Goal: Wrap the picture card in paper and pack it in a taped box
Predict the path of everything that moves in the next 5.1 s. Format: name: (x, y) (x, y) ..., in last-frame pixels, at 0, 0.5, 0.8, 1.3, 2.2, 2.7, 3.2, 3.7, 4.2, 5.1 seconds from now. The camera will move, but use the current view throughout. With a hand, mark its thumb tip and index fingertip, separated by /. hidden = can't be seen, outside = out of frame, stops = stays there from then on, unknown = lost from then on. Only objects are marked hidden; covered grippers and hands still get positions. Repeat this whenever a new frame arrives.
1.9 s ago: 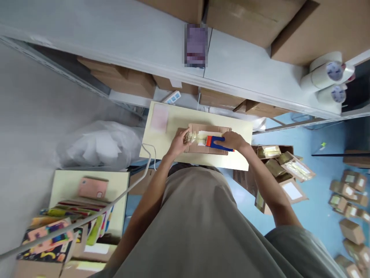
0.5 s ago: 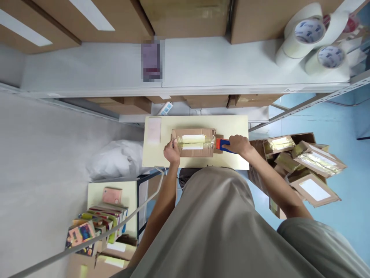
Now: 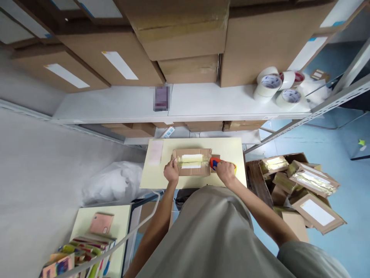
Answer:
small cardboard box: (192, 162) (193, 162) (193, 163) (193, 163) (185, 174) (187, 169) (191, 164) (189, 163) (196, 155) (201, 159)
orange and blue tape dispenser: (220, 164) (221, 164) (220, 162) (222, 170) (210, 98) (212, 102) stops
left hand: (175, 159)/(175, 160) (175, 160)/(175, 160) (175, 159)/(175, 160) (175, 161)/(174, 160) (205, 115)/(203, 97) (180, 149)/(177, 141) (184, 162)/(177, 161) (172, 165)/(170, 158) (179, 168)/(178, 163) (185, 166)/(185, 160)
right hand: (215, 167)/(220, 168) (213, 170)/(216, 168) (218, 165)/(222, 162) (218, 171)/(218, 172) (210, 108)/(214, 101) (214, 127)/(219, 116) (204, 165)/(211, 163) (210, 168)/(212, 167) (218, 165)/(219, 164) (219, 159)/(220, 159)

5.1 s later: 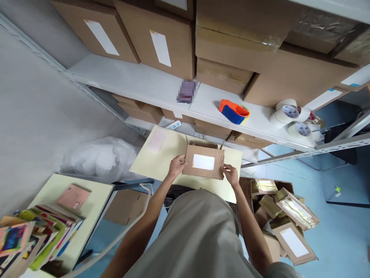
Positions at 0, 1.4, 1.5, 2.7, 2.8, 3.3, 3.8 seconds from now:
small cardboard box: (204, 161) (206, 162) (206, 161) (205, 159) (205, 158) (200, 156) (186, 153)
left hand: (185, 163)/(186, 157) (192, 165)/(193, 159) (193, 165)/(193, 158) (192, 173)/(194, 172) (193, 173)/(194, 171) (189, 167)/(191, 169) (154, 145)/(155, 142)
right hand: (221, 166)/(221, 166) (224, 168)/(221, 166) (216, 169)/(212, 166) (221, 156)/(218, 149) (220, 156)/(219, 150) (205, 158)/(204, 154) (168, 149)/(168, 144)

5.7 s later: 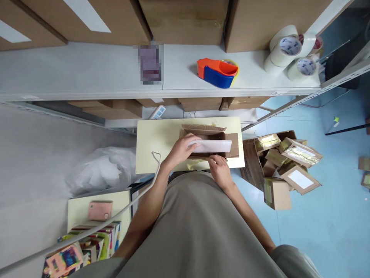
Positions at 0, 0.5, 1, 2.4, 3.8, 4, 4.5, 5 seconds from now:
paper-wrapped picture card: (209, 146) (201, 144) (201, 144) hidden hidden hidden hidden hidden
strip of old yellowish tape: (202, 146) (202, 146) (202, 146) (202, 146) (202, 144) (203, 143) (193, 140) (238, 131)
left hand: (200, 143)/(203, 142) (185, 141)/(181, 131) (192, 154)/(189, 142) (187, 146)/(186, 136) (190, 146)/(192, 142) (185, 143)/(188, 141) (185, 140)/(185, 141) (181, 141)/(182, 142)
right hand: (211, 163)/(204, 160) (213, 160)/(208, 157) (231, 149)/(237, 143) (221, 148)/(220, 140) (191, 148)/(189, 141) (191, 145)/(188, 143) (195, 140)/(196, 141) (250, 137)/(251, 137)

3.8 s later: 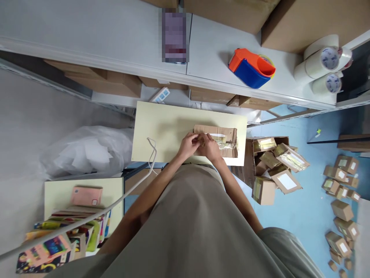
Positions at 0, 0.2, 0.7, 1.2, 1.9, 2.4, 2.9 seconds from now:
small cardboard box: (216, 141) (216, 141) (216, 141) (213, 137) (218, 135) stops
strip of old yellowish tape: (220, 143) (220, 142) (211, 139) (254, 136) (228, 130) (221, 131) (246, 136)
left hand: (199, 141)/(201, 136) (195, 137)/(198, 135) (194, 133)/(193, 135) (191, 134)/(190, 135) (204, 142)/(199, 135) (207, 143)/(210, 137) (204, 143)/(208, 139)
right hand: (201, 143)/(199, 135) (200, 140)/(198, 137) (207, 136)/(207, 137) (263, 142)/(262, 142) (226, 144)/(219, 139) (208, 138)/(211, 135) (255, 138)/(252, 141)

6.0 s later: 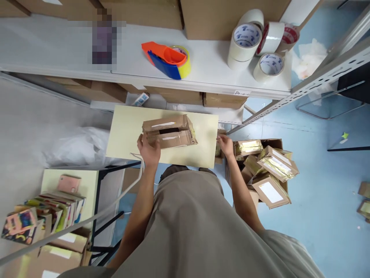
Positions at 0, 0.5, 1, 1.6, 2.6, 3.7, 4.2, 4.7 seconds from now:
small cardboard box: (169, 132) (159, 135) (155, 139) stops
orange and blue tape dispenser: (166, 60) (166, 60) (166, 60) (168, 64) (154, 130) (138, 149) (124, 148) (96, 131)
left hand: (158, 140)/(147, 131) (147, 138)/(143, 128) (139, 139)/(138, 130) (100, 97)/(106, 95) (138, 148)/(138, 144) (97, 138)/(112, 140) (107, 131)/(114, 134) (137, 133)/(142, 135)
right hand: (216, 137)/(217, 136) (175, 139)/(182, 128) (164, 146)/(170, 138) (155, 81)/(161, 60) (138, 141)/(150, 137) (119, 159)/(135, 155) (102, 150)/(118, 153) (64, 130)/(87, 136)

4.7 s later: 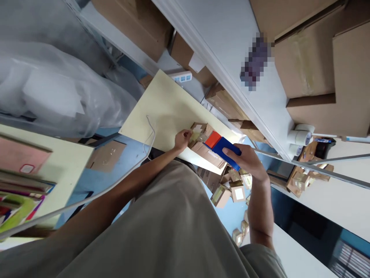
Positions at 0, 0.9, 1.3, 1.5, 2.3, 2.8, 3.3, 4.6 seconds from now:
small cardboard box: (206, 145) (209, 148) (211, 149) (211, 149) (213, 150) (212, 150) (210, 150) (209, 147)
orange and blue tape dispenser: (224, 149) (221, 153) (230, 153) (231, 156) (229, 159) (224, 156) (215, 154) (235, 163)
left hand: (191, 131)/(192, 133) (207, 152)/(215, 135) (206, 150)/(212, 139) (205, 154)/(212, 140) (203, 157)/(211, 140) (205, 156)/(210, 140) (209, 166)/(218, 141) (207, 160)/(219, 144)
right hand: (221, 149)/(231, 159) (219, 154)/(230, 161) (228, 153)/(238, 162) (230, 157)/(238, 165) (230, 162)/(239, 169) (224, 159)/(231, 162) (221, 157)/(223, 156) (238, 166)/(240, 166)

